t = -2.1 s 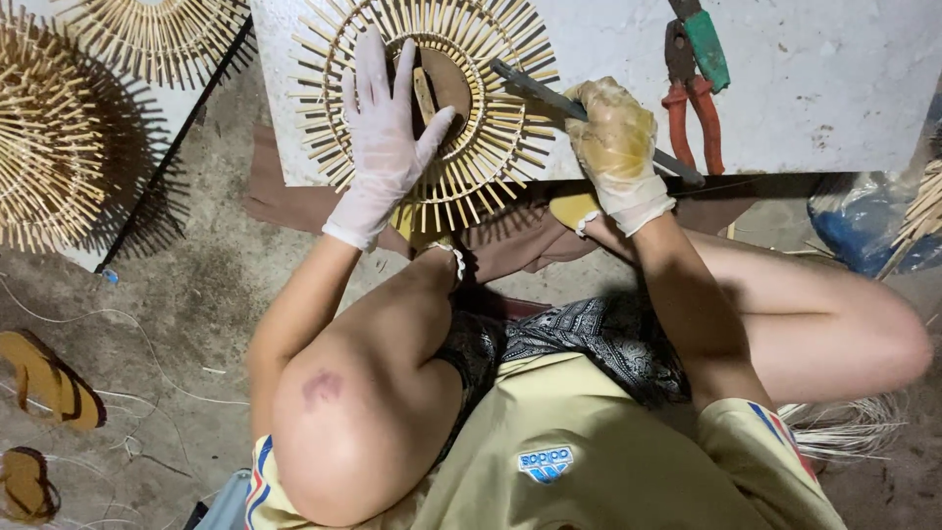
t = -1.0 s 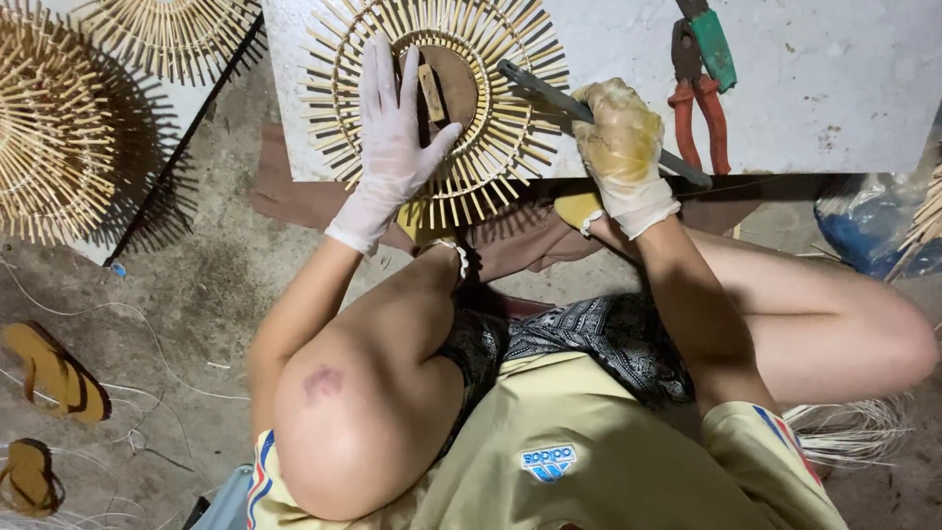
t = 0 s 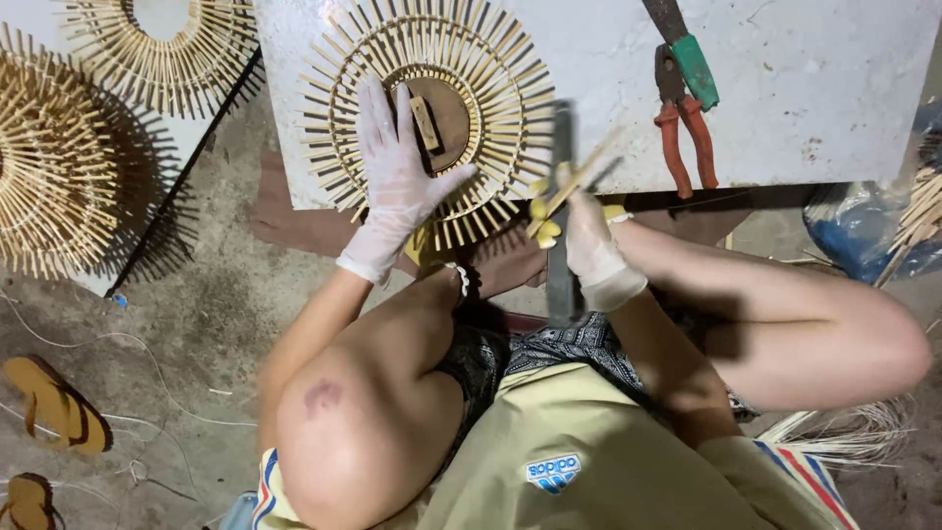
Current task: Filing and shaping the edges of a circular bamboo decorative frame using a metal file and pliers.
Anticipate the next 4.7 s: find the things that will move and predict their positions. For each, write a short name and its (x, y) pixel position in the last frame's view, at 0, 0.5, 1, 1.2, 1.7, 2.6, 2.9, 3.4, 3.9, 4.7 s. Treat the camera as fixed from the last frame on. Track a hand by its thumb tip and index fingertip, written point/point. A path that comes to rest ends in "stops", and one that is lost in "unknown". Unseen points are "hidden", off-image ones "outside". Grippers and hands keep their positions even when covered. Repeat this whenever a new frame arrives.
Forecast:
circular spoked bamboo frame: (428, 118) (428, 119) (429, 115) (433, 118) (435, 116) (439, 113) (439, 120) (452, 100) (486, 113) (444, 116)
long flat metal file: (562, 211) (593, 126) (582, 136) (578, 149) (579, 148) (718, 110) (806, 62) (770, 60) (771, 84) (771, 84)
short bamboo stick: (574, 181) (557, 150) (541, 133) (548, 136) (547, 133) (696, 41) (767, 47) (750, 45) (764, 64) (764, 64)
left hand: (472, 171)/(399, 89) (443, 153)/(392, 77) (444, 152)/(393, 100) (450, 156)/(386, 98) (445, 144)/(404, 82) (314, 101)/(281, 75) (314, 108)/(328, 106) (290, 90)/(324, 78) (300, 87)/(256, 9) (334, 116)/(331, 89)
right hand: (563, 172)/(537, 195) (576, 138)/(578, 132) (580, 141)/(579, 129) (576, 158)/(574, 135) (575, 150)/(574, 130) (678, 93)/(682, 98) (790, 71)/(810, 67) (746, 51)/(740, 61) (605, 78)/(591, 43) (559, 103)/(562, 53)

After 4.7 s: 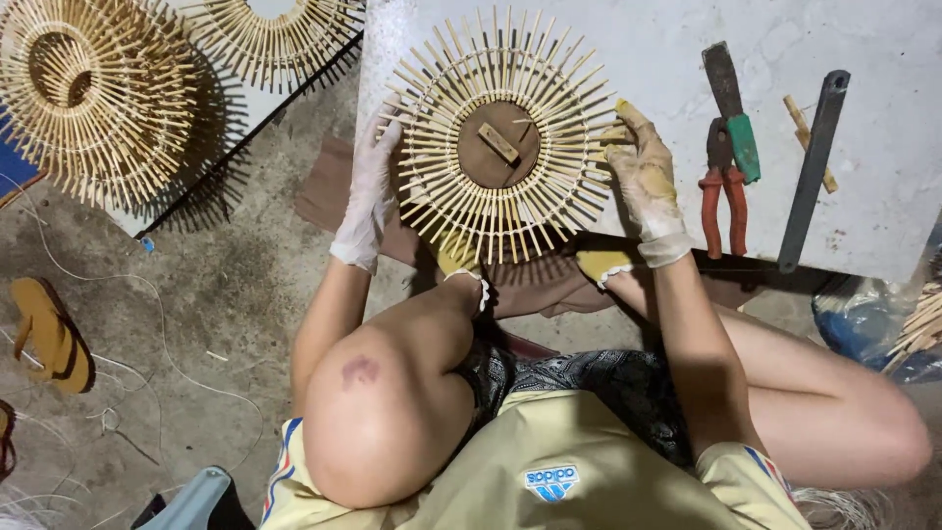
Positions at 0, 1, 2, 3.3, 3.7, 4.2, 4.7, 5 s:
circular spoked bamboo frame: (500, 141) (492, 153) (487, 148) (480, 150) (480, 148) (478, 128) (485, 133) (485, 141)
long flat metal file: (814, 169) (814, 169) (831, 173) (620, 240) (615, 236) (648, 227) (641, 220) (636, 226)
round wooden disc with handle: (497, 143) (497, 143) (497, 143) (494, 163) (493, 164) (501, 137) (509, 141) (507, 151)
left hand: (398, 121)/(398, 96) (495, 210)/(461, 116) (502, 197)/(495, 90) (489, 210)/(511, 100) (477, 209)/(520, 107) (510, 193)/(503, 79) (517, 194)/(504, 81) (513, 203)/(512, 92)
right hand: (610, 151)/(621, 107) (533, 204)/(544, 134) (829, 181)/(831, 162) (614, 229)/(617, 195) (617, 223)/(612, 213) (642, 219)/(642, 186) (630, 209)/(624, 177) (640, 204)/(635, 173)

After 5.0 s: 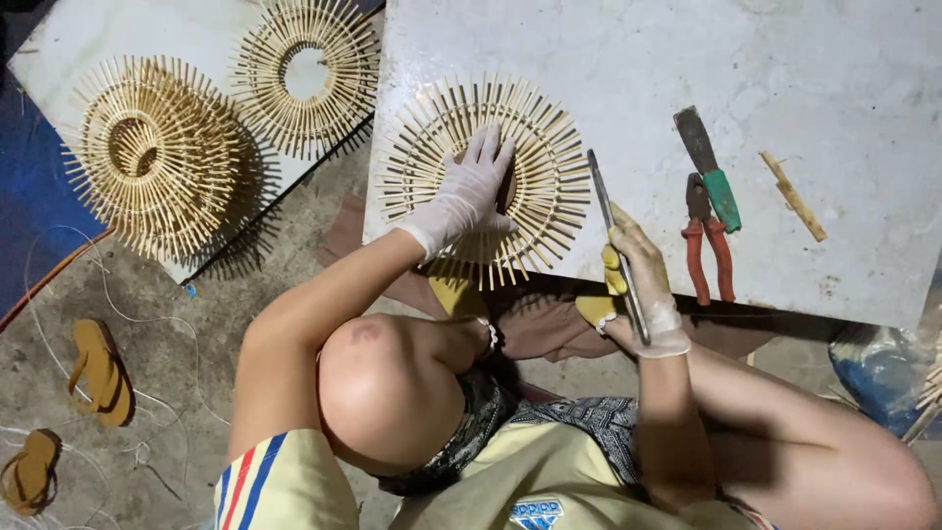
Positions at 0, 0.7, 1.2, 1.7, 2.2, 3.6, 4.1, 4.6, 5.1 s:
long flat metal file: (618, 247) (614, 250) (623, 235) (623, 251) (602, 265) (615, 246) (616, 251) (617, 258) (614, 242)
left hand: (511, 233)/(507, 137) (510, 221)/(499, 118) (503, 228)/(511, 124) (504, 220)/(511, 123) (513, 219)/(498, 119) (510, 224)/(507, 125) (500, 234)/(515, 141) (509, 232)/(496, 135) (497, 237)/(503, 138)
right hand: (625, 229)/(621, 203) (614, 242)/(610, 211) (618, 230)/(614, 201) (623, 244)/(619, 215) (613, 254)/(611, 223) (613, 240)/(612, 208) (614, 236)/(605, 229) (609, 247)/(610, 216) (620, 234)/(616, 204)

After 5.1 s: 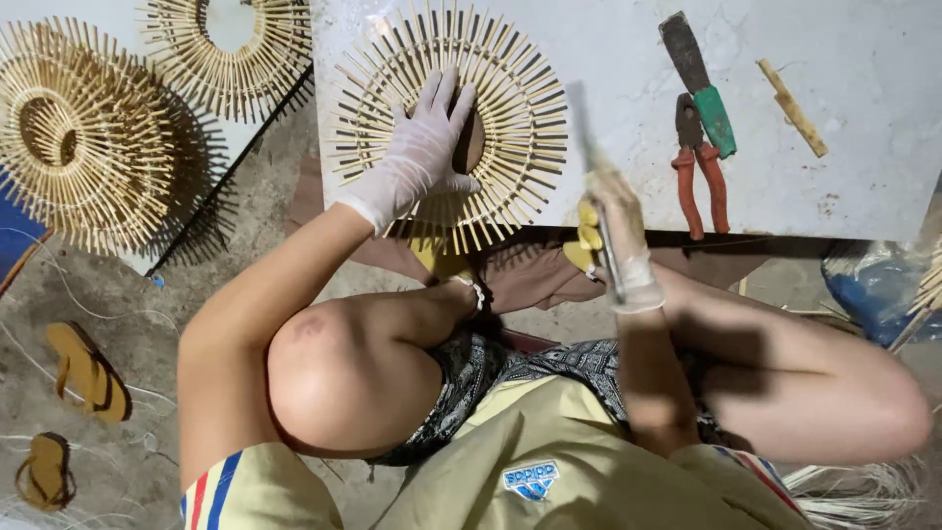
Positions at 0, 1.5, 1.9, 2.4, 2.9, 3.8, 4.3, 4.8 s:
long flat metal file: (596, 193) (582, 203) (601, 215) (588, 211) (588, 206) (597, 208) (611, 190) (634, 196)
right hand: (603, 182)/(598, 148) (585, 187)/(579, 156) (600, 203)/(593, 170) (583, 201)/(581, 165) (600, 190)/(594, 156) (600, 191)/(589, 169) (605, 182)/(600, 150) (628, 187)/(623, 154)

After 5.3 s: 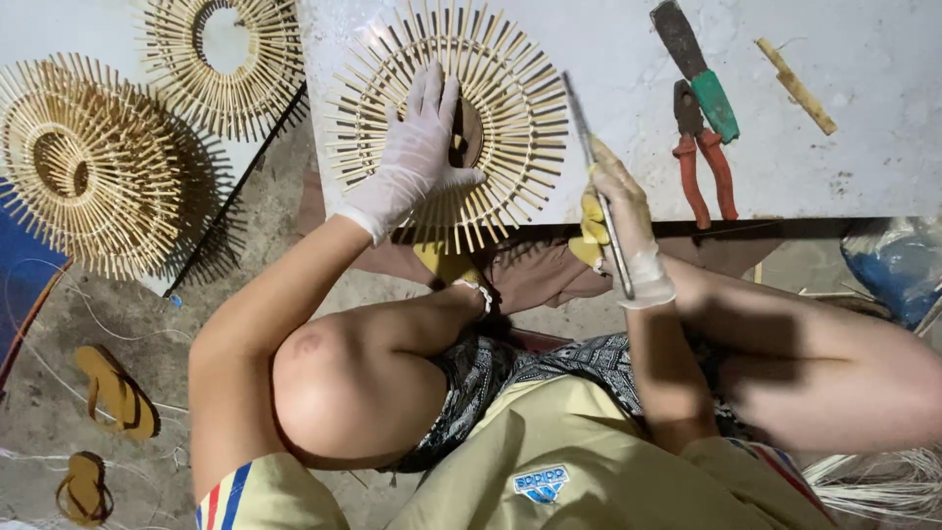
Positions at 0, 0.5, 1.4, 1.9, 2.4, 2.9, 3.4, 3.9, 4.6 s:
circular spoked bamboo frame: (446, 127) (444, 128) (443, 123) (439, 125) (439, 126) (440, 130) (431, 127) (452, 128) (213, 68)
long flat metal file: (599, 185) (606, 182) (600, 179) (590, 177) (601, 188) (595, 175) (634, 164) (585, 207) (819, 95)
round wooden disc with handle: (461, 132) (459, 137) (457, 131) (454, 134) (456, 131) (455, 137) (425, 139) stops
left hand: (477, 183)/(446, 72) (466, 190)/(457, 76) (478, 176)/(446, 69) (463, 182)/(456, 75) (478, 175)/(435, 70) (474, 181)/(447, 72) (339, 151)/(315, 135) (356, 152)/(382, 152) (172, 170)/(200, 150)
right hand: (591, 169)/(585, 135) (601, 165)/(589, 135) (591, 171)/(586, 138) (594, 164)/(591, 130) (595, 182)/(589, 147) (599, 152)/(593, 121) (631, 154)/(614, 128) (528, 178)/(511, 159) (845, 65)/(820, 63)

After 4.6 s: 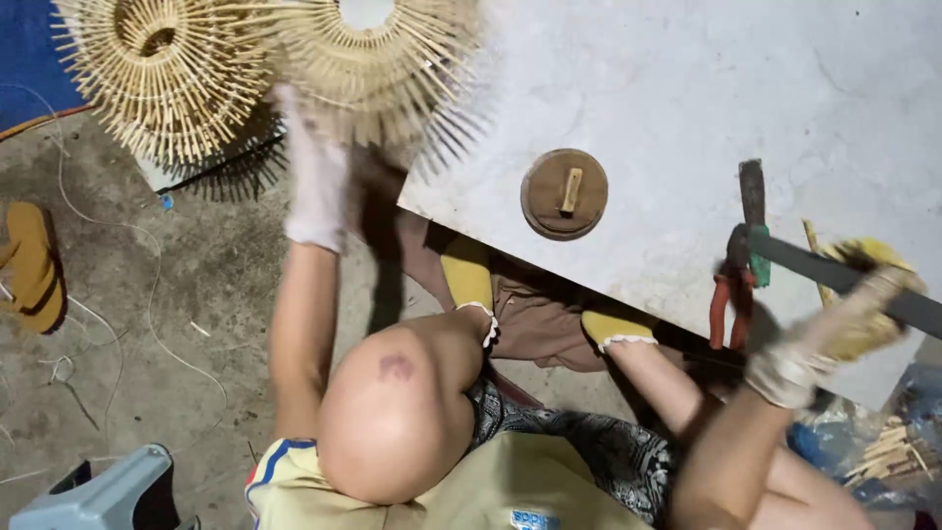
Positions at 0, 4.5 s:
circular spoked bamboo frame: (368, 22) (170, 51)
long flat metal file: (868, 286) (891, 308)
left hand: (284, 93)/(305, 84) (450, 72)/outside
right hand: (901, 273)/(875, 262) outside

